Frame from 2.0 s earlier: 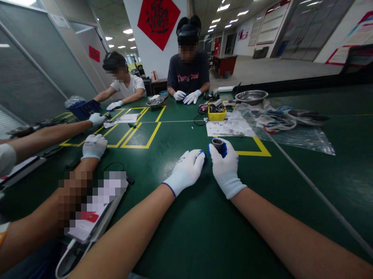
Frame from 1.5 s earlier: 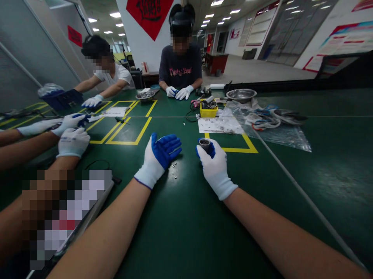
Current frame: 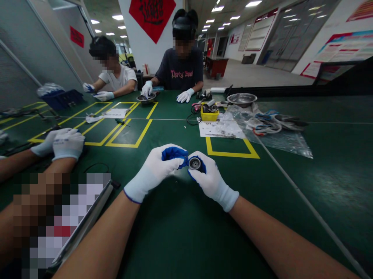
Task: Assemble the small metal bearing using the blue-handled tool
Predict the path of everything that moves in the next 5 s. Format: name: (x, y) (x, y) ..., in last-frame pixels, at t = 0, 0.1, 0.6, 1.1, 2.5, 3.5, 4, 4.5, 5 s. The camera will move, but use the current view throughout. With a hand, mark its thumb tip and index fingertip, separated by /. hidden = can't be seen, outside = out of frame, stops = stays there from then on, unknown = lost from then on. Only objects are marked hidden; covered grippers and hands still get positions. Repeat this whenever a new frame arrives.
small cylindrical metal bearing housing: (195, 164) (196, 163) (195, 166) (195, 167) (197, 161) (194, 163) (194, 162) (193, 160) (206, 153)
left hand: (186, 161)/(186, 154) (188, 163)/(187, 157) (195, 168)/(189, 170) (193, 168)/(186, 170) (169, 154)/(172, 151) unknown
right hand: (188, 168)/(189, 168) (188, 167)/(188, 167) (186, 170)/(187, 171) (185, 170)/(185, 170) (189, 166)/(190, 163) (188, 167)/(187, 166) (187, 166)/(187, 167) (187, 164)/(188, 164) (196, 151)/(197, 147)

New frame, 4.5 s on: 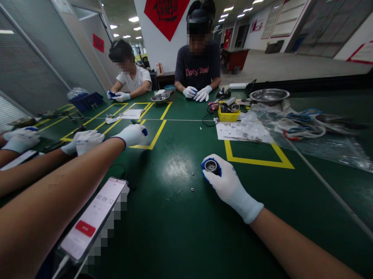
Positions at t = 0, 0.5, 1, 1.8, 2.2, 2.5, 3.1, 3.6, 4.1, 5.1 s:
small cylindrical metal bearing housing: (211, 166) (226, 159) (222, 161) (229, 158) stops
left hand: (147, 138)/(147, 138) (210, 149)/(206, 144) (212, 155)/(208, 149) (216, 157)/(212, 150) (214, 157)/(212, 151) (214, 156)/(210, 152) (206, 145)/(184, 127) (216, 157)/(213, 151) (214, 156)/(213, 153) (213, 156)/(211, 153)
right hand: (204, 170)/(205, 170) (214, 156)/(214, 151) (209, 158)/(209, 155) (213, 154)/(215, 153) (213, 153)/(214, 155) (213, 154)/(214, 154) (214, 153)/(215, 152) (214, 154)/(215, 154) stops

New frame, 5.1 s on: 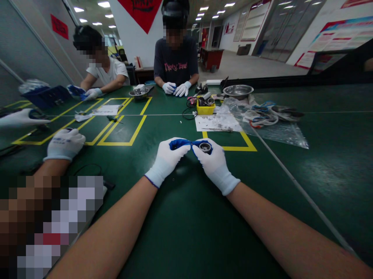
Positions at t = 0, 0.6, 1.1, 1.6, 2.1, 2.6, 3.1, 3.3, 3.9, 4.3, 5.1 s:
left hand: (191, 147)/(190, 145) (191, 147)/(190, 144) (195, 151)/(194, 147) (192, 151)/(194, 149) (194, 161)/(200, 153) (194, 160)/(199, 151) (194, 159)/(199, 152) (194, 159)/(199, 153) (192, 156)/(195, 143) (193, 157)/(197, 146) (194, 159)/(198, 154)
right hand: (192, 146)/(193, 146) (192, 147)/(192, 146) (190, 151)/(193, 151) (190, 152)/(192, 152) (191, 151)/(190, 152) (190, 153)/(190, 153) (191, 153)/(190, 153) (190, 153)/(189, 153) (190, 149)/(192, 146) (192, 148)/(193, 146) (189, 154)/(189, 152)

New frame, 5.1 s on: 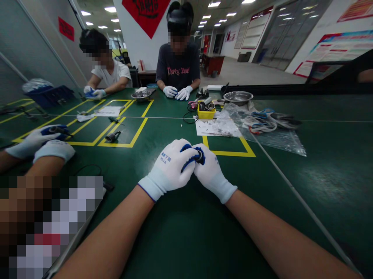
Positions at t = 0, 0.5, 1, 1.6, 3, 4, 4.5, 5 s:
left hand: (194, 163)/(198, 158) (190, 162)/(190, 162) (185, 150)/(185, 151) (187, 151)/(187, 153) (188, 155)/(192, 149) (187, 155)/(191, 149) (188, 155)/(191, 150) (185, 151)/(187, 148)
right hand: (189, 158)/(189, 156) (186, 162)/(185, 161) (188, 155)/(186, 154) (189, 153)/(189, 156) stops

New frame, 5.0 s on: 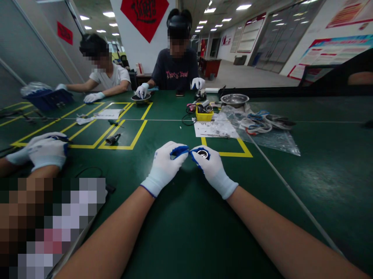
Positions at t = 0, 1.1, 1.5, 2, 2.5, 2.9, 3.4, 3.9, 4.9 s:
small cylindrical metal bearing housing: (203, 154) (197, 164) (197, 165) (194, 163) (197, 161) (198, 161) (199, 164) (196, 163) (196, 159)
left hand: (185, 153)/(187, 149) (194, 167)/(193, 170) (194, 168)/(192, 170) (192, 165)/(185, 159) (167, 151)/(169, 148) (175, 162)/(175, 161) (176, 168)/(174, 166) (170, 170)/(173, 166) (177, 160)/(177, 158)
right hand: (191, 152)/(191, 154) (181, 167)/(183, 166) (181, 167)/(182, 165) (182, 167)/(184, 168) (190, 165)/(189, 162) (189, 164)/(188, 163) (188, 165)/(189, 166) (187, 165)/(189, 163) (186, 161)/(188, 160)

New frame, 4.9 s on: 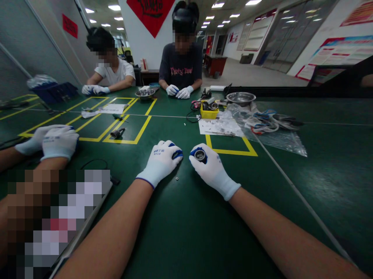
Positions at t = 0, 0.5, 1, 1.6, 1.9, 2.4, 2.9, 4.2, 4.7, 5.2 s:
small cylindrical metal bearing housing: (200, 155) (199, 156) (198, 156) (200, 156) (201, 157) (200, 161) stops
left hand: (181, 156)/(181, 154) (172, 149)/(173, 148) (176, 154)/(178, 153) (188, 153)/(188, 145) (191, 154)/(190, 149) (196, 163)/(197, 163) (200, 164)/(200, 166) (198, 166)/(196, 169) (190, 151)/(190, 150) (178, 185)/(180, 174)
right hand: (191, 156)/(193, 156) (189, 158)/(190, 157) (188, 159)/(187, 157) (189, 158)/(191, 158) (189, 158)/(191, 159) (186, 164)/(190, 165) (185, 164)/(188, 165) (185, 166)/(184, 164) (187, 163)/(190, 162) (188, 163)/(192, 163)

